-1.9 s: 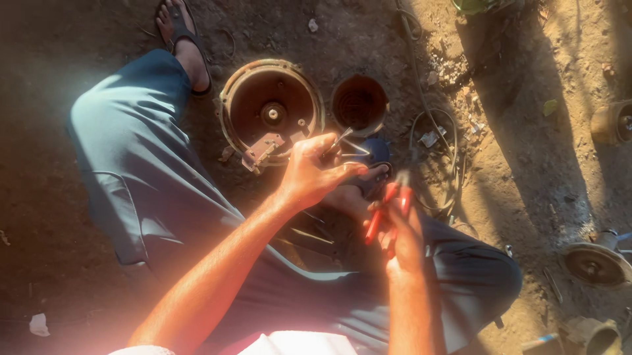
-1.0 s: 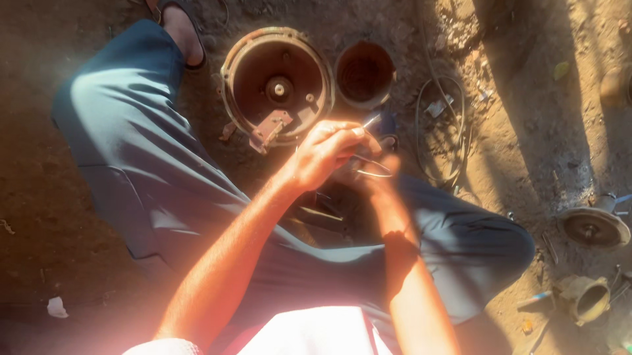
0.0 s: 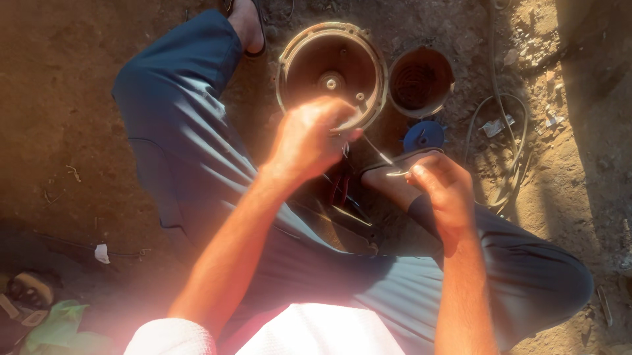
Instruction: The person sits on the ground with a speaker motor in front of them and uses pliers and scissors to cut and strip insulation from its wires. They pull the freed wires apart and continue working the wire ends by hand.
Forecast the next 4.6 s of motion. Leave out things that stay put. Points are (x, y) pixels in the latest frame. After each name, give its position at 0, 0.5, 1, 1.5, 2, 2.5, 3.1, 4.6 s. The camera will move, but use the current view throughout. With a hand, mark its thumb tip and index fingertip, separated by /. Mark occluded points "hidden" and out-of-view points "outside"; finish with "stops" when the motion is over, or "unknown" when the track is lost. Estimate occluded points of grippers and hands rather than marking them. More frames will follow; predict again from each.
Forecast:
thin bent wire: (389, 163) (383, 159) (374, 164) (376, 158) (381, 157) (376, 151) (375, 141) (381, 154)
reddish terminal plate: (321, 121) (322, 118) (360, 130) (363, 133) (369, 127) (362, 111) (361, 117) (345, 116)
left hand: (358, 139)/(356, 118) (306, 125)/(310, 114) (342, 134)/(348, 127) (350, 138)/(355, 135) (354, 135)/(355, 127) (347, 122)/(351, 113) (340, 121)/(343, 108) (327, 116)/(327, 105)
right hand: (416, 171)/(414, 174) (407, 156)/(406, 160) (387, 148)/(387, 146) (359, 151)/(364, 145) (362, 155)/(365, 138) (359, 144)/(360, 126) (364, 138)/(368, 122) (384, 143)/(383, 127)

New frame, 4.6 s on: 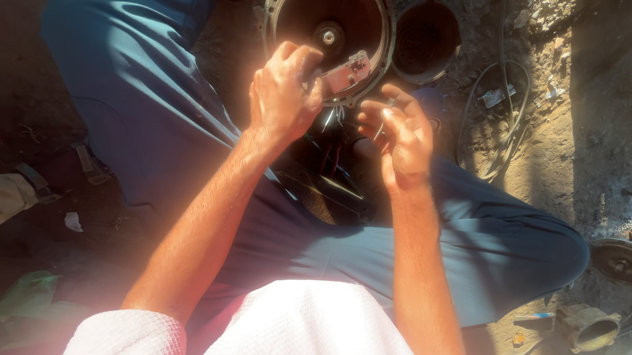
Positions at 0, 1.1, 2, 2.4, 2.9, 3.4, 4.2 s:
thin bent wire: (383, 122) (389, 130) (388, 128) (386, 127) (391, 130) (391, 134) (392, 152)
left hand: (323, 74)/(323, 60) (385, 134)/(386, 129) (381, 132)/(383, 129) (380, 130)/(384, 131) (380, 134)/(385, 130) (374, 141)/(385, 136) (367, 155)/(383, 149)
right hand: (388, 110)/(386, 90) (406, 128)/(400, 124) (405, 132)/(394, 132) (397, 136)/(394, 132) (412, 136)/(418, 117) (400, 150)/(400, 129) (406, 164)/(401, 146)

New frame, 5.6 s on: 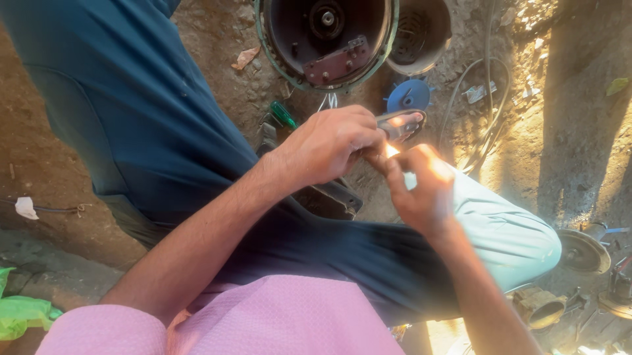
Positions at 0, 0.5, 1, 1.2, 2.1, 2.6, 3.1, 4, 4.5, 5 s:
left hand: (362, 153)/(371, 150) (367, 151)/(370, 153) (364, 157)/(370, 152) (364, 157)/(377, 154) (366, 157)/(376, 155) (365, 154)/(368, 155) (360, 153)/(364, 154) (359, 150)/(365, 150) (323, 66)/(344, 56) (330, 32)/(367, 1)
right hand: (392, 164)/(394, 162) (401, 169)/(406, 156) (394, 165)/(396, 160) (392, 166)/(388, 161) (403, 168)/(399, 179) (401, 175)/(406, 162) (393, 176)/(390, 165) (392, 170)/(396, 159) (324, 40)/(326, 29) (348, 69)/(344, 69)

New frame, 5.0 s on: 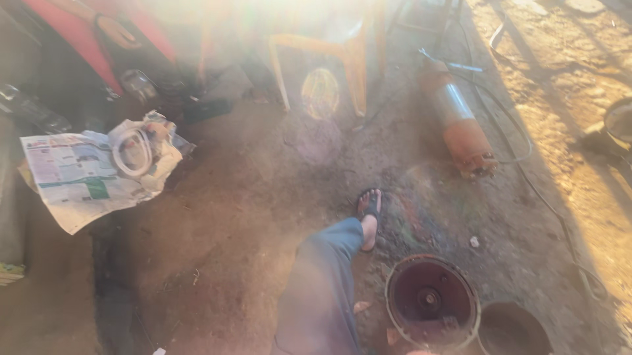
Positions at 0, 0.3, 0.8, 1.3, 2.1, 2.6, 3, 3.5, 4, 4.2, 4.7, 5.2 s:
left hand: (423, 291)/(439, 285) outside outside outside outside outside outside outside outside outside stops
right hand: (439, 334)/(436, 333) outside outside outside outside outside outside outside outside outside outside outside

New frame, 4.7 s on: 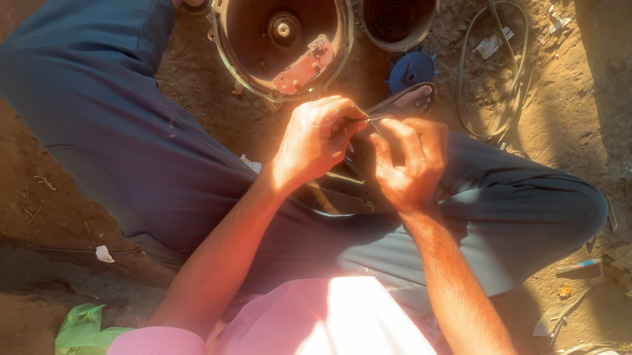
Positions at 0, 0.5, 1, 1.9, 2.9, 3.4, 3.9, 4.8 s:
right hand: (376, 135)/(386, 123) (387, 132)/(376, 139) (374, 133)/(379, 124) (368, 131)/(375, 124) (374, 128)/(379, 128) (382, 127)/(385, 119) (376, 127)/(375, 132) (375, 130)/(381, 130)

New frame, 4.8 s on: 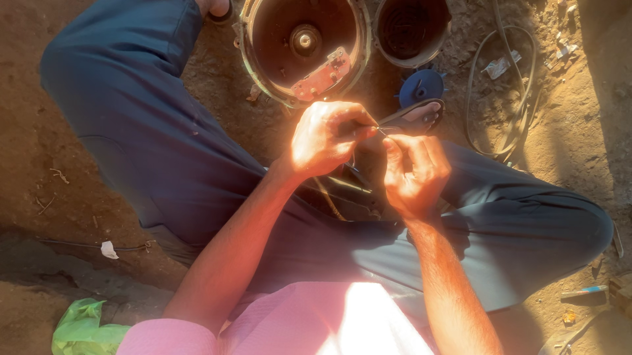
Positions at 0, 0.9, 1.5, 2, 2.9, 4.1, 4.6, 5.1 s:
thin bent wire: (379, 129) (382, 147) (382, 143) (377, 152) (380, 148) (376, 157) (373, 147) (377, 141)
left hand: (373, 133)/(370, 130) (371, 149)/(372, 144) (372, 149)/(375, 142) (370, 154)/(374, 146) (374, 143)/(376, 138) (367, 151)/(372, 141) (367, 146)/(368, 140) (372, 136)/(373, 126)
right hand: (388, 141)/(394, 141) (393, 147)/(393, 147) (389, 153)/(386, 145) (387, 149)/(385, 161) (396, 146)/(393, 157) (390, 154)/(378, 153) (390, 157)/(391, 156) (404, 142)/(405, 138)

